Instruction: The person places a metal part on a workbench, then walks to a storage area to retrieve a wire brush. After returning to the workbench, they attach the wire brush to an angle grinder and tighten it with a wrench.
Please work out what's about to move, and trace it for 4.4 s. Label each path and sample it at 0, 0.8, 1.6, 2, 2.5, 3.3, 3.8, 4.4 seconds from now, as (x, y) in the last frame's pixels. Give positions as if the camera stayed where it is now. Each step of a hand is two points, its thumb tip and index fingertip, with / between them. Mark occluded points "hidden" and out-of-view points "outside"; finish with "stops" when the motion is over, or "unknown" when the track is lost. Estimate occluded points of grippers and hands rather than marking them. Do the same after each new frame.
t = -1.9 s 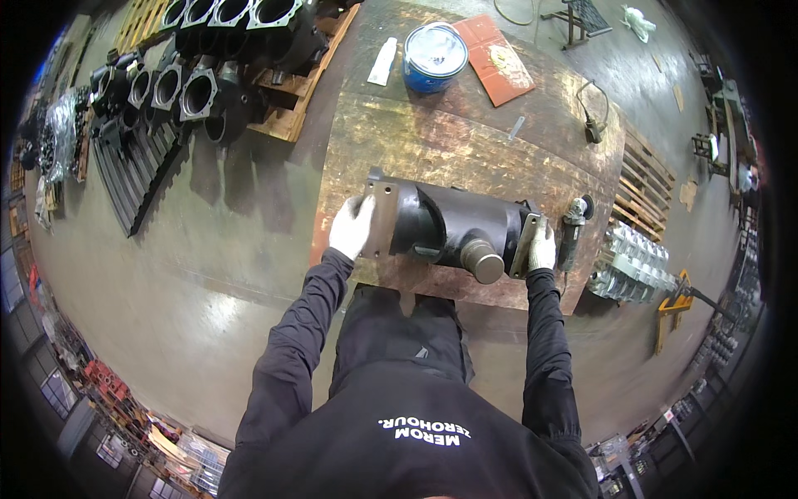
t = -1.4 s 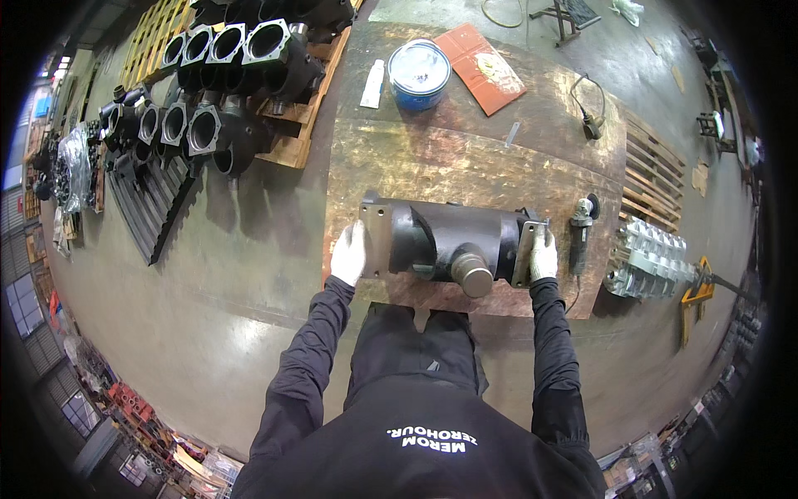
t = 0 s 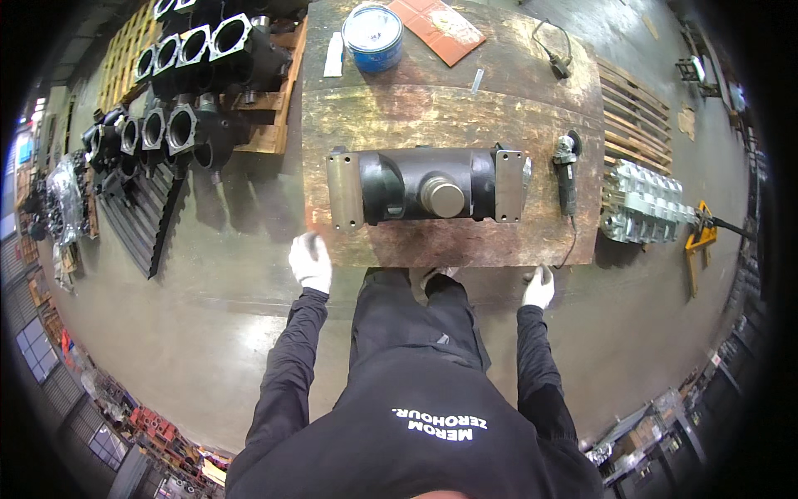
left hand: (319, 241)/(313, 233) (346, 168)/(342, 154) (532, 267)/(553, 275) (607, 302)/(603, 283) (538, 288)/(539, 269) (569, 250)/(556, 244) (598, 167)/(585, 161) (606, 197)/(594, 200)
right hand: (538, 269)/(539, 265) (545, 332)/(544, 328) (613, 338)/(619, 332) (593, 338)/(592, 337) (601, 358)/(603, 360) (669, 232)/(669, 230) (674, 157)/(673, 154) (640, 86)/(638, 83)

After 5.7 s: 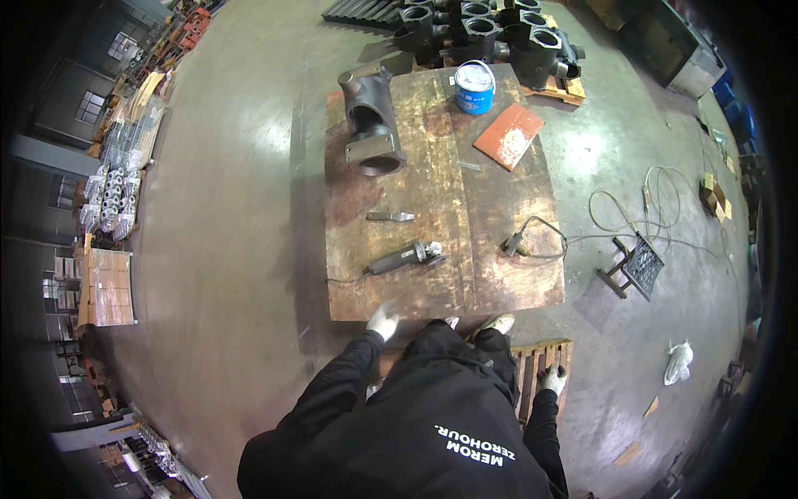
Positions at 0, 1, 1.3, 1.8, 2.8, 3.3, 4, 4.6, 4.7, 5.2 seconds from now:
right hand: (552, 366)/(558, 366) (549, 383)/(562, 388) (544, 392)/(556, 399) (549, 386)/(562, 394) (548, 387)/(563, 393) stops

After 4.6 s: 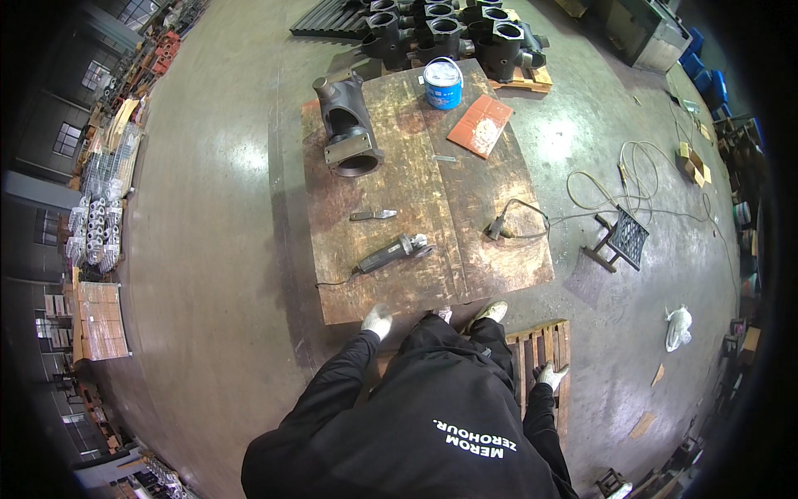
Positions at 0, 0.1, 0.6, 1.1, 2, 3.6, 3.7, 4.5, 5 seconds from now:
angle grinder: (391, 253) (391, 253) (391, 253) (391, 253) (391, 253) (426, 270) (421, 270) (409, 314) (354, 356)
round grinding disc: (424, 249) (424, 249) (424, 249) (424, 249) (424, 249) (451, 263) (446, 263) (435, 275) (346, 308)
left hand: (389, 316)/(383, 305) (388, 316)/(383, 305) (389, 316)/(383, 305) (388, 315)/(382, 304) (390, 314)/(384, 303) (436, 282)/(413, 257) (434, 284)/(410, 260) (396, 288)/(411, 292) (335, 335)/(349, 327)
right hand: (548, 362)/(566, 364) (548, 362)/(567, 364) (548, 361)/(566, 363) (548, 361)/(566, 362) (546, 361)/(566, 362) (408, 301)/(397, 297) (412, 299)/(399, 295) (415, 373)/(395, 359) (385, 404)/(371, 392)

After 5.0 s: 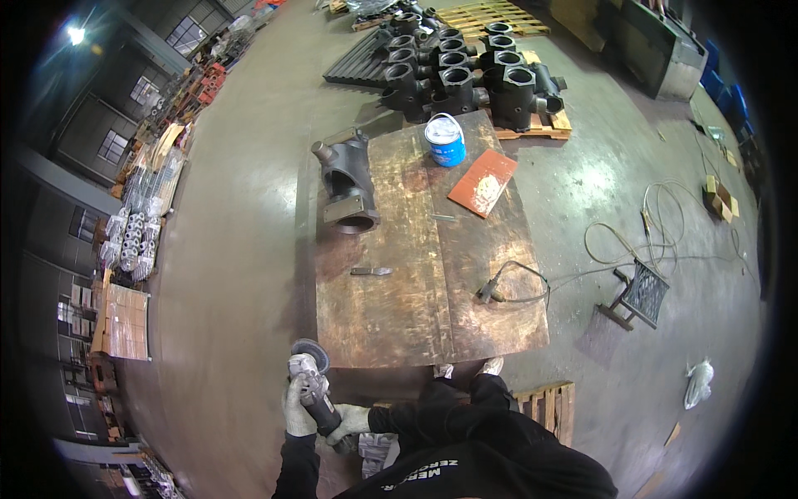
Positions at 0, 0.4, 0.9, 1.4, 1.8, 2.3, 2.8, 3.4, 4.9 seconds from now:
angle grinder: (315, 397) (378, 361) (404, 372) (383, 382) (385, 374) (391, 359) (392, 362) (391, 345) (401, 358)
round grinding disc: (311, 356) (387, 321) (422, 337) (402, 351) (406, 341) (433, 326) (417, 327) (383, 304) (373, 305)
left hand: (296, 376)/(313, 372) (349, 349)/(371, 343) (395, 356)/(418, 349) (384, 373)/(400, 365) (379, 364)/(397, 357) (394, 345)/(400, 335) (392, 346)/(398, 333) (357, 314)/(390, 309) (353, 319)/(395, 315)
right hand: (333, 443)/(326, 431) (378, 407)/(378, 378) (423, 340)/(422, 324) (412, 347)/(406, 338) (407, 348)/(400, 332) (422, 331)/(427, 324) (414, 328)/(416, 319) (392, 309)/(400, 306) (381, 308)/(387, 297)

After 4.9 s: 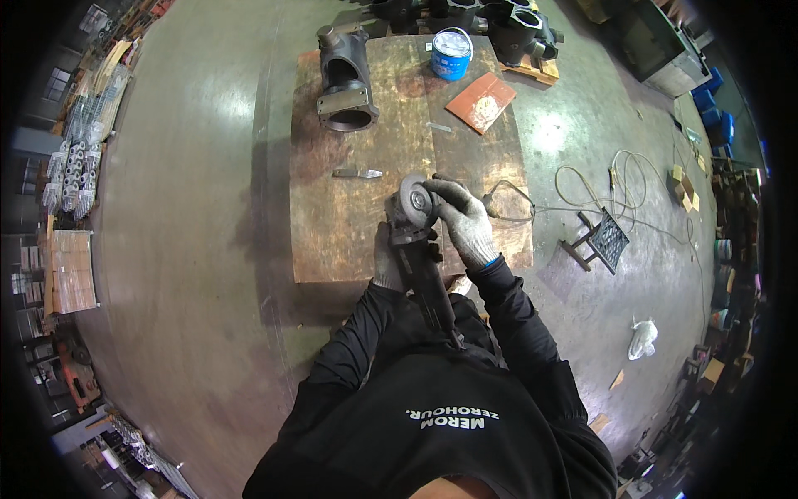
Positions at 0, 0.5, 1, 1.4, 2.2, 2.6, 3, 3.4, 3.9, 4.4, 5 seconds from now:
angle grinder: (420, 266) (422, 263) (419, 261) (421, 259) (403, 250) (398, 246) (404, 248) (405, 252) (407, 250) (404, 238) (400, 222)
round grinding disc: (418, 201) (416, 202) (416, 200) (417, 199) (458, 254) (448, 215) (449, 233) (436, 202) stops
left hand: (376, 220)/(422, 216) (379, 222)/(424, 217) (377, 221)/(424, 219) (377, 221)/(426, 220) (365, 237)/(403, 237) (365, 240)/(398, 240) (370, 240)/(404, 240) (370, 241)/(405, 245) (373, 238)/(406, 243) (376, 232)/(405, 237) (416, 244)/(394, 245)
right hand: (425, 204)/(427, 193) (425, 203)/(423, 194) (426, 206)/(427, 190) (422, 209)/(425, 192) (461, 246)/(464, 249) (457, 219)/(458, 217) (457, 234)/(457, 234) (453, 240)/(451, 240) (432, 281)/(428, 280) (402, 293)/(409, 288) (412, 261)/(425, 249)

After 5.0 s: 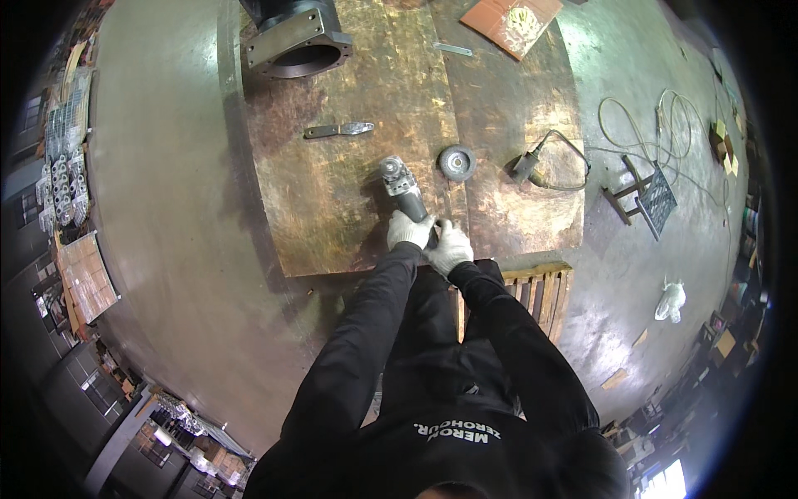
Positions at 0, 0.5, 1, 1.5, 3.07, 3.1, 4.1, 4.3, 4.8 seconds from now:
angle grinder: (407, 200) (411, 211) (418, 217) hidden hidden hidden hidden hidden hidden
left hand: (432, 217)/(402, 217) (421, 238)/(385, 231) (480, 276)/(462, 270) (619, 187)/(609, 180) (750, 196)/(748, 195) (751, 198)/(750, 197) unknown
right hand: (427, 243)/(444, 224) (476, 226)/(491, 211) (627, 284)/(628, 278) (600, 343)/(600, 340) (708, 306)/(706, 308) (709, 305)/(707, 307) (740, 275)/(737, 277) (747, 270)/(745, 272) unknown

